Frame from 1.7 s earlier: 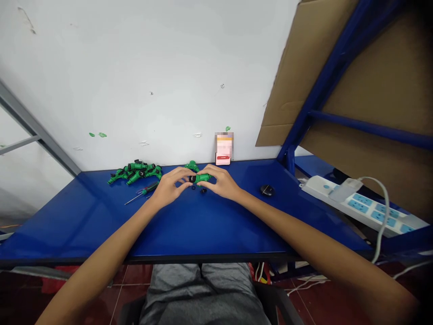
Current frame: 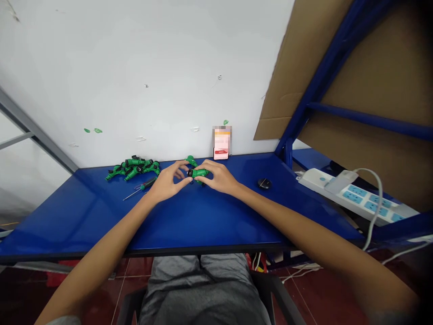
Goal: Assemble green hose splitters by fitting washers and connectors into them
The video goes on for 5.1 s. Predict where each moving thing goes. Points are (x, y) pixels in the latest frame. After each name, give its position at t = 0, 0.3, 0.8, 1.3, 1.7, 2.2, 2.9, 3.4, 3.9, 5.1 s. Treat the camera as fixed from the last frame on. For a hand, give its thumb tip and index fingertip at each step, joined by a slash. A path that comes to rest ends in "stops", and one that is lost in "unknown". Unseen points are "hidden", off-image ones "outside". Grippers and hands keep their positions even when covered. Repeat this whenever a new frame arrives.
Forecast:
green Y-shaped hose splitter with black connector: (198, 173) (197, 174) (197, 175) (197, 178) (196, 180) (194, 182) (194, 181) (193, 182) (196, 175) (198, 183)
left hand: (192, 179)/(191, 164) (192, 179)/(192, 171) (190, 177)/(190, 170) (190, 179)/(191, 173) (189, 179)/(192, 170) (191, 183)/(192, 177) (191, 182)/(190, 179) (192, 179)/(191, 179) (192, 179)/(190, 171) (193, 182)/(193, 176)
right hand: (195, 178)/(194, 172) (194, 179)/(193, 173) (194, 180)/(192, 173) (192, 182)/(190, 175) (192, 178)/(191, 176) (190, 185)/(194, 178) (190, 186)/(195, 183) (192, 184)/(198, 188) (192, 182)/(197, 175) (196, 180)/(199, 177)

